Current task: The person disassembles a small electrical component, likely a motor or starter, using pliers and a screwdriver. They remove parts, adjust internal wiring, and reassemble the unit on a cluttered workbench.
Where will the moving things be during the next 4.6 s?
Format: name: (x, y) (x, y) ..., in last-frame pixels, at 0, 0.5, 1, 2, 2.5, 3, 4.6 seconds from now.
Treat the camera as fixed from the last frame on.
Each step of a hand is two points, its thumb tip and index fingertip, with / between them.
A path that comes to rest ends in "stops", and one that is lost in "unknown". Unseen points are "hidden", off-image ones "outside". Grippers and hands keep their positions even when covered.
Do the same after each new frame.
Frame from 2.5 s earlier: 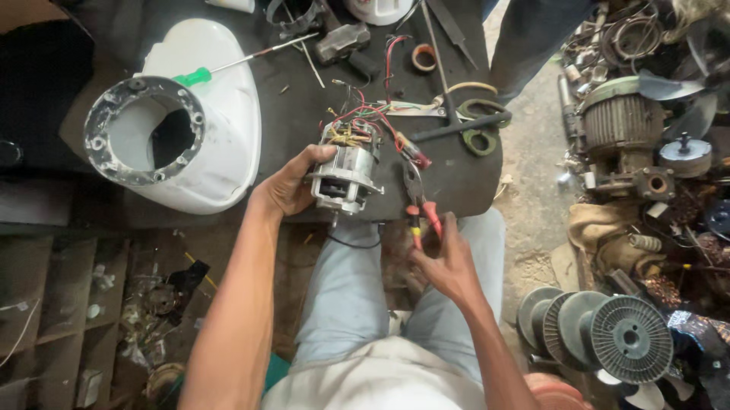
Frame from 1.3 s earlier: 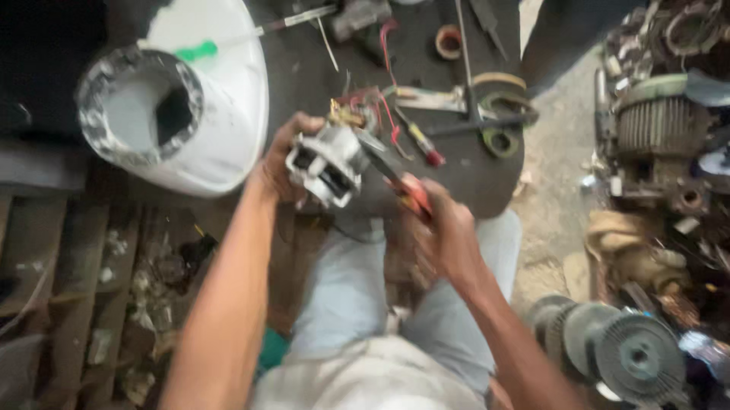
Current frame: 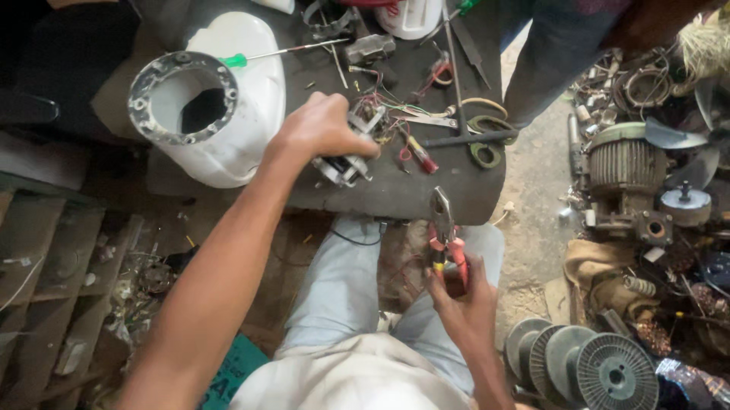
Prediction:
small silver electric motor with wires: (350, 148) (362, 127) (366, 136) (358, 133) (341, 146) (363, 138) (391, 149)
red-handled pliers: (446, 236) (415, 194) (394, 117) (433, 140) (440, 143) stops
left hand: (377, 153)/(339, 123) (376, 165)/(335, 108) (379, 167)/(339, 110) (378, 174)/(330, 112) (368, 148)/(309, 98) (358, 111)/(375, 122) (377, 138)/(384, 138)
right hand: (430, 274)/(451, 252) (426, 227)/(443, 184) (430, 168)/(412, 102) (475, 188)/(463, 130) (444, 211)/(462, 174) (384, 245)/(400, 216) (379, 182)/(420, 156)

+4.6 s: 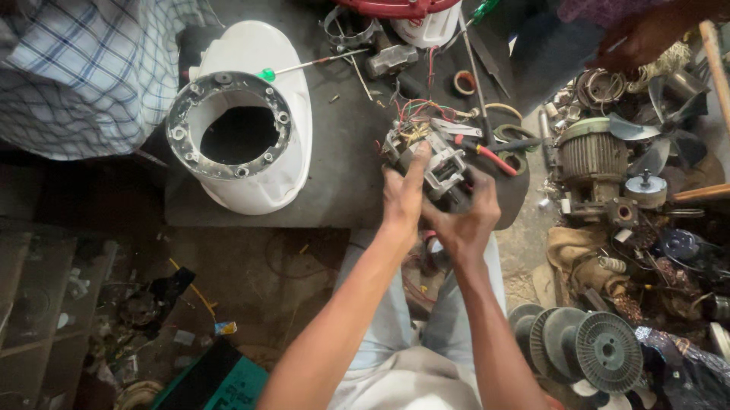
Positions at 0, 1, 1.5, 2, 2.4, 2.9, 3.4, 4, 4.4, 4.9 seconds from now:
small silver electric motor with wires: (431, 159) (421, 135) (434, 135) (433, 140) (431, 145) (434, 147) (435, 150) (423, 145) (428, 146) (430, 145)
left hand: (422, 150)/(416, 147) outside (409, 129)/(413, 139) (396, 148)/(394, 137) (415, 187)/(408, 111) (410, 189)/(407, 116) (409, 189)/(401, 112) (409, 189)/(384, 104) (412, 193)/(393, 106) (410, 190)/(396, 106)

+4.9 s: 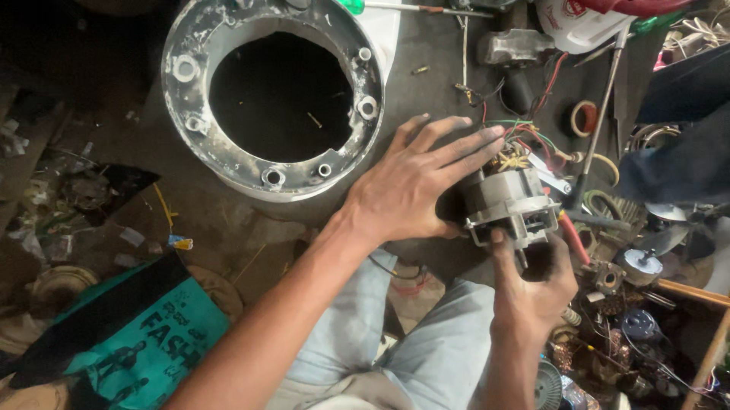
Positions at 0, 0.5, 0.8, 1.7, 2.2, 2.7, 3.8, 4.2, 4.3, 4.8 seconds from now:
right hand: (499, 233)/(527, 225) (498, 231)/(532, 224) (499, 229)/(534, 223) (481, 229)/(542, 214) (483, 233)/(554, 212) (481, 232)/(556, 217) (486, 226)/(554, 220) (481, 227)/(553, 222) (486, 229)/(548, 218) (479, 229)/(535, 229)

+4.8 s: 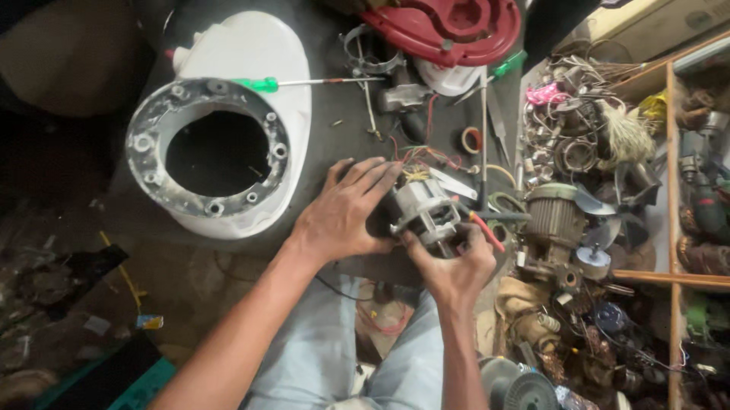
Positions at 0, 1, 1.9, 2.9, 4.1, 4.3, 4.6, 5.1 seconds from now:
left hand: (396, 247)/(394, 164) (393, 251)/(394, 166) (391, 254)/(392, 173) (393, 252)/(393, 173) (398, 248)/(385, 157) (401, 213)/(388, 158) (390, 232)/(387, 162) (389, 248)/(380, 162)
right hand: (408, 238)/(453, 230) (407, 241)/(457, 221) (417, 246)/(455, 245) (418, 246)/(455, 241) (415, 260)/(467, 230) (427, 269)/(461, 238) (427, 261)/(460, 241) (412, 249)/(458, 227)

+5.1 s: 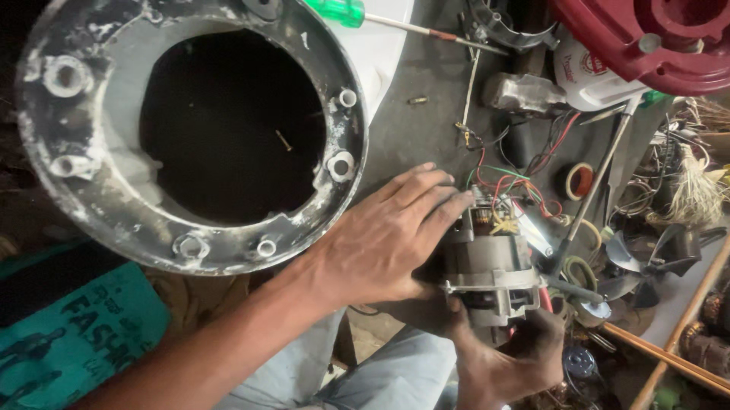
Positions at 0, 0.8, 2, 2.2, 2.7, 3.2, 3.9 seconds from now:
small silver electric motor with wires: (494, 264) (491, 265) (492, 267) (478, 267) (478, 246) (495, 286) (485, 282)
left hand: (426, 294)/(465, 188) (440, 296)/(469, 199) (436, 290)/(482, 201) (418, 268)/(476, 177) (498, 290)/(467, 163) (496, 246)/(460, 176) (520, 295)/(431, 166)
right hand: (451, 298)/(524, 300) (455, 291)/(524, 292) (459, 302)/(507, 294) (433, 306)/(493, 302) (415, 354)/(460, 332) (451, 340)/(542, 305) (437, 314)/(527, 294)

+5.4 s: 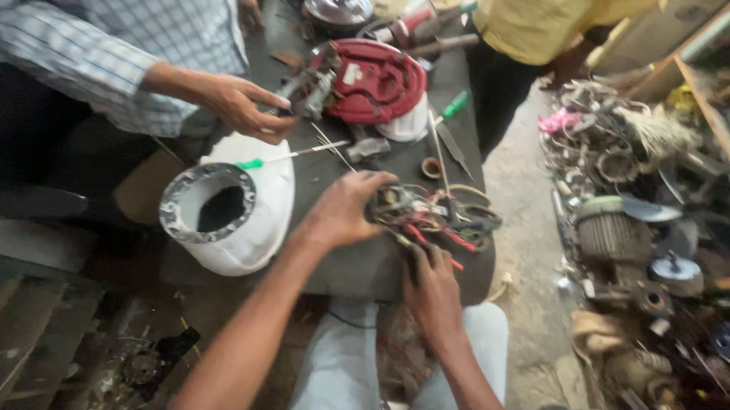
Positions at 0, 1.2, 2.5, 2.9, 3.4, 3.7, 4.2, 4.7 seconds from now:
small silver electric motor with wires: (395, 206) (383, 220) (374, 220) stops
red-handled pliers: (436, 236) (436, 236) (439, 246) (484, 269) (445, 247) (442, 246) (442, 246) (437, 251)
left hand: (384, 226)/(393, 181) (363, 245)/(392, 219) (387, 236)/(379, 206) (389, 243)/(383, 209) stops
right hand: (405, 266)/(415, 241) (385, 275)/(401, 261) (453, 280)/(458, 233) (492, 310)/(490, 285) (478, 284)/(458, 251) (470, 282)/(457, 252) (471, 282)/(462, 258) (461, 287)/(447, 256)

